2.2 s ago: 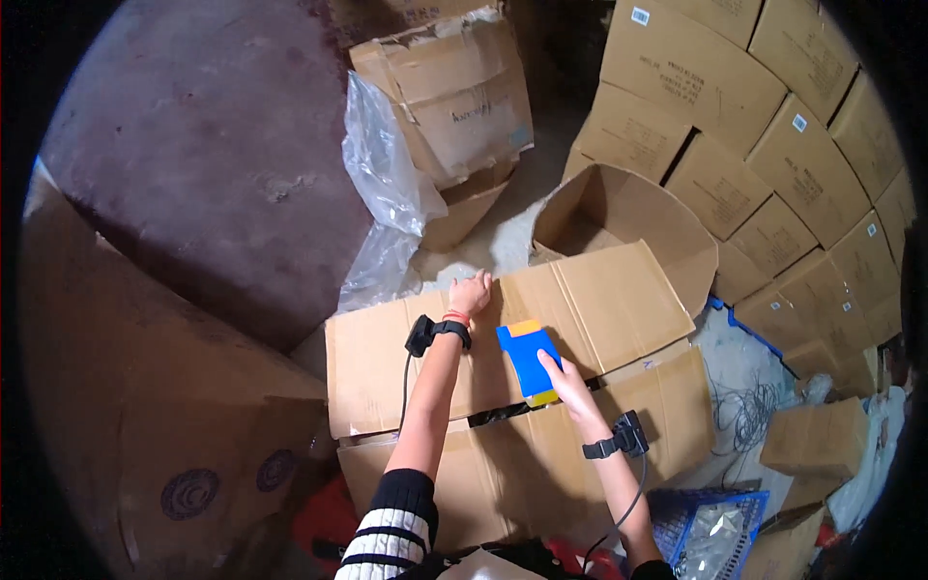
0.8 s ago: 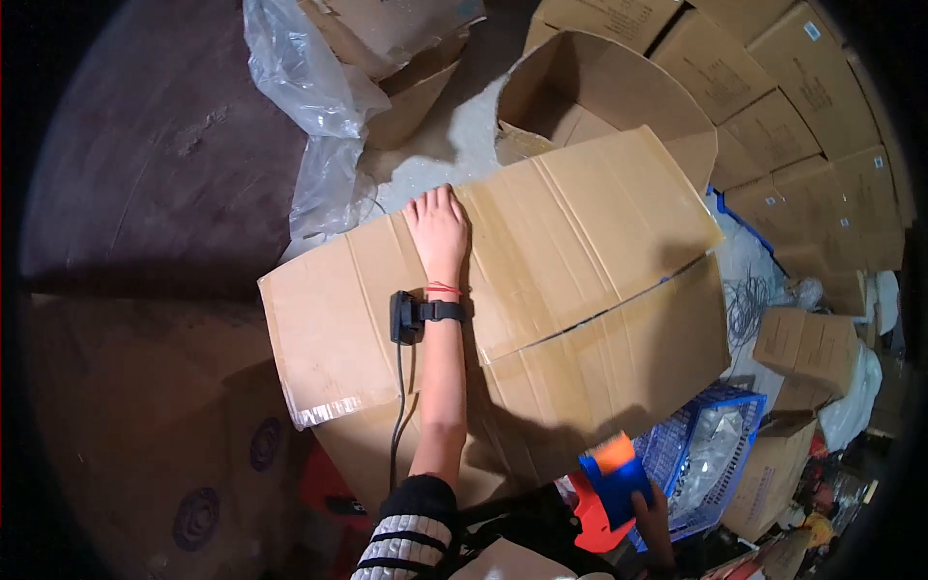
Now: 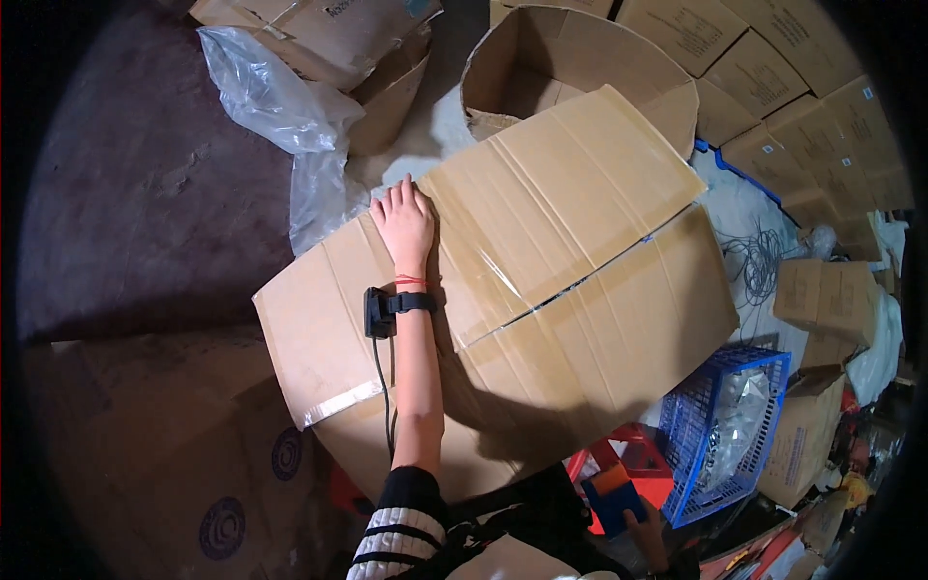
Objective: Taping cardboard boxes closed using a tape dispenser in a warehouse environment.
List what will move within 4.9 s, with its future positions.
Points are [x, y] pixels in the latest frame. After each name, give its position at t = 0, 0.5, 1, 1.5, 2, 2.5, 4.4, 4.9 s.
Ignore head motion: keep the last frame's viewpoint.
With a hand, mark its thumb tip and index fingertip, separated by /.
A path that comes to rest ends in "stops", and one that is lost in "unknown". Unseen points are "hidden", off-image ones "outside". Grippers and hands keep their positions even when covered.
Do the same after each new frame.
blue and orange tape dispenser: [613, 499] [620, 489] [614, 484] [611, 476] [611, 469] [631, 514] [596, 466] [613, 493]
large cardboard box with top flaps: [496, 329] [504, 323] [511, 320] [512, 308] [508, 306] [516, 297] [523, 310] [523, 310]
left hand: [417, 195]/[408, 177] [514, 255]/[493, 222] [587, 294]/[570, 270] [579, 299]/[570, 275] [572, 293]/[566, 263] [567, 293]/[577, 263] [567, 359]/[551, 325] [564, 359]/[549, 324]
right hand: [624, 514]/[637, 501] [630, 501]/[636, 490] [624, 497]/[632, 483] [619, 489]/[626, 477] [621, 484]/[629, 468] [643, 528]/[654, 509] [603, 478]/[603, 472] [618, 502]/[615, 498]

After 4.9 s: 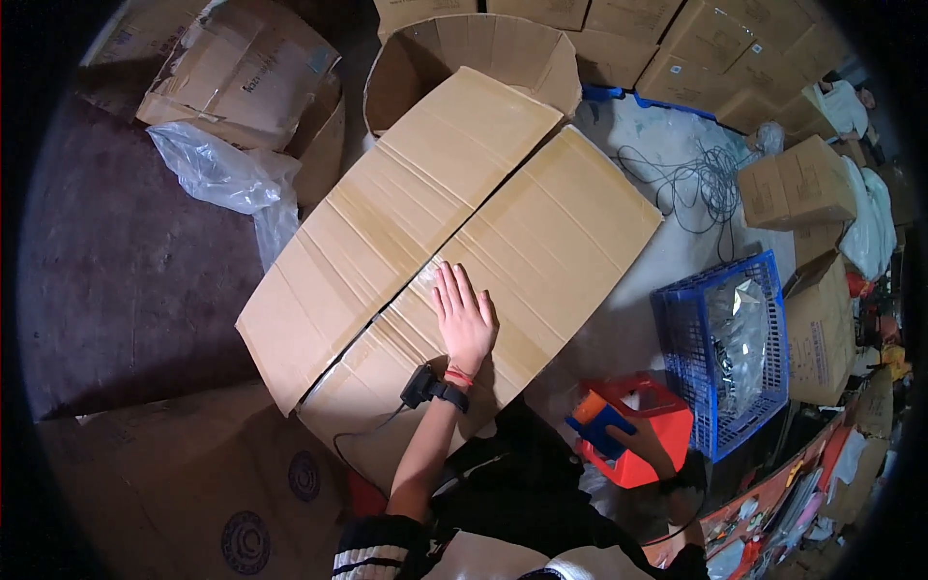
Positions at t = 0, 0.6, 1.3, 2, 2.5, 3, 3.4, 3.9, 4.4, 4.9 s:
blue and orange tape dispenser: [602, 425] [558, 387] [570, 382] [555, 393] [561, 406] [555, 401] [560, 406] [569, 402] [579, 375] [625, 341]
left hand: [483, 295]/[456, 266] [484, 294]/[458, 267] [542, 366]/[557, 336] [445, 278]/[412, 253] [444, 278]/[420, 254] [394, 243]/[382, 219] [393, 245]/[382, 219] [401, 212]/[390, 188] [419, 233]/[404, 208] [455, 311]/[433, 283]
right hand: [608, 431]/[607, 430] [561, 382]/[571, 392] [560, 373]/[571, 378] [548, 385]/[562, 383] [554, 395]/[570, 392] [550, 391]/[567, 391] [561, 402]/[578, 407] [563, 391]/[580, 397] [579, 365]/[590, 376] [637, 340]/[627, 351]

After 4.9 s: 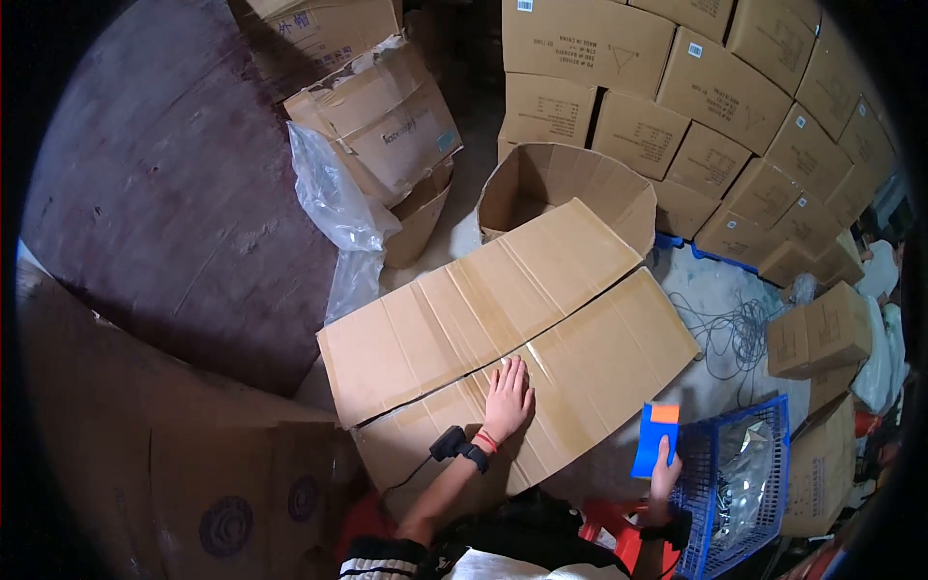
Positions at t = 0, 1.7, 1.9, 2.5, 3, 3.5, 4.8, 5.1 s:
blue and orange tape dispenser: [655, 439] [588, 471] [589, 471] [594, 465] [588, 466] [584, 467] [516, 445] [509, 393]
left hand: [530, 390]/[520, 363] [530, 509]/[533, 495] [526, 506]/[540, 494] [523, 495]/[546, 488] [526, 481]/[535, 475] [509, 454]/[505, 438] [413, 283]/[409, 286] [449, 245]/[445, 245]
right hand: [666, 439]/[655, 449] [614, 504]/[605, 456] [614, 503]/[607, 456] [616, 486]/[601, 453] [610, 486]/[601, 454] [606, 485]/[599, 455] [529, 445]/[527, 458] [521, 390]/[523, 411]

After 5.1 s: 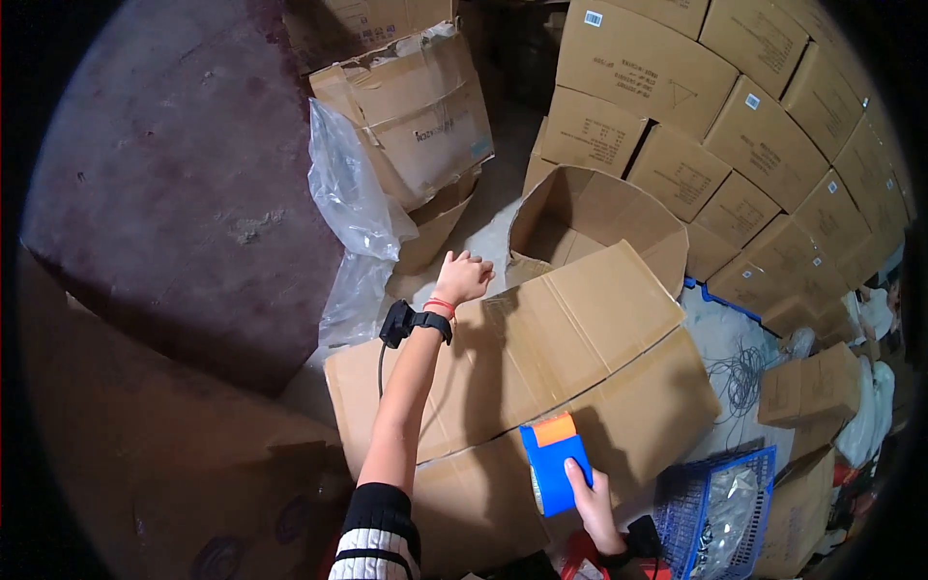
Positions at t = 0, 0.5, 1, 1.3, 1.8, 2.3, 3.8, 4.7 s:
blue and orange tape dispenser: [557, 464] [556, 413] [559, 412] [561, 413] [605, 558] [625, 543] [595, 563] [605, 532]
left hand: [492, 278]/[486, 277] [490, 281]/[484, 282] [495, 280]/[482, 281] [512, 287]/[500, 301] [508, 295]/[498, 296] [550, 368]/[542, 343] [556, 394]/[557, 368] [600, 473]/[596, 443]
right hand: [571, 463]/[569, 483] [568, 413]/[568, 433] [572, 411]/[574, 432] [574, 416]/[575, 437] [615, 563]/[614, 567] [633, 552]/[632, 556] [604, 564]/[607, 565] [611, 523]/[600, 524]

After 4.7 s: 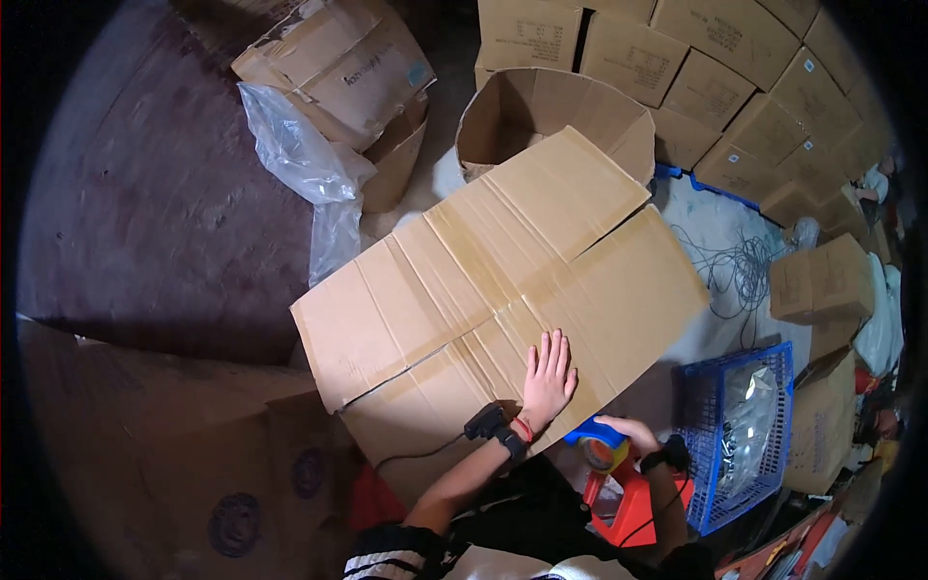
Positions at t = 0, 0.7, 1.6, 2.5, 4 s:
blue and orange tape dispenser: [599, 439] [660, 422] [582, 431] [587, 434] [538, 345]
left hand: [575, 371]/[564, 338] [578, 397]/[577, 365] [499, 482]/[490, 455] [510, 467]/[504, 461] [485, 309]/[474, 306]
right hand: [602, 428]/[594, 430] [669, 417]/[667, 423] [608, 452]/[599, 415] [610, 456]/[603, 419] [559, 348]/[562, 359]

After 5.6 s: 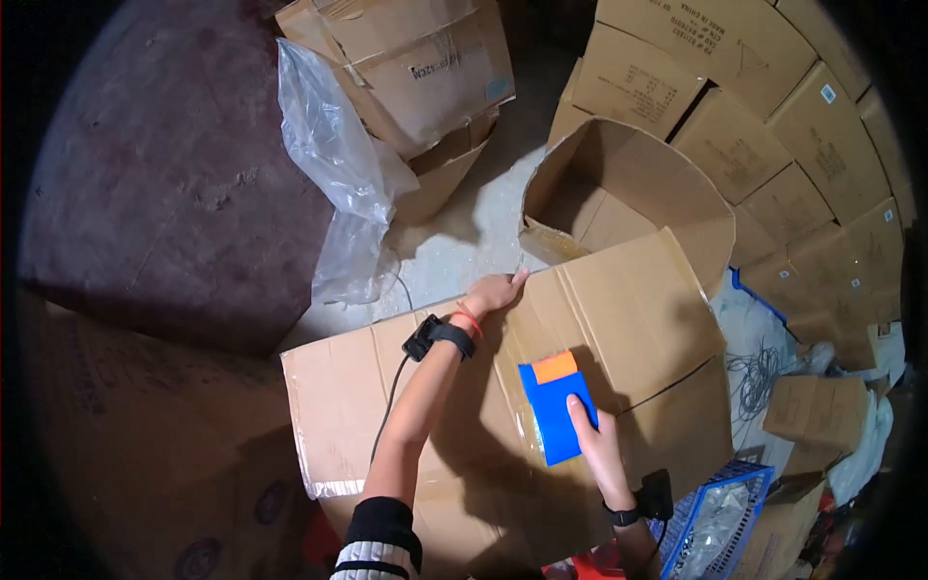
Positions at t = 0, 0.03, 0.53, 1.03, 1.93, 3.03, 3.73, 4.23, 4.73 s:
blue and orange tape dispenser: [558, 407] [559, 407] [577, 477] [581, 538] [577, 526] [586, 576] [585, 558] stops
left hand: [523, 269]/[506, 281] [527, 271]/[510, 287] [519, 274]/[504, 289] [532, 317]/[521, 285] [566, 417]/[560, 385] unknown
right hand: [573, 400]/[568, 421] [572, 402]/[568, 421] [592, 480]/[589, 494] [591, 546]/[588, 558] [590, 525]/[584, 540] outside [593, 560]/[590, 565] [593, 555]/[590, 559] [591, 552]/[587, 551]

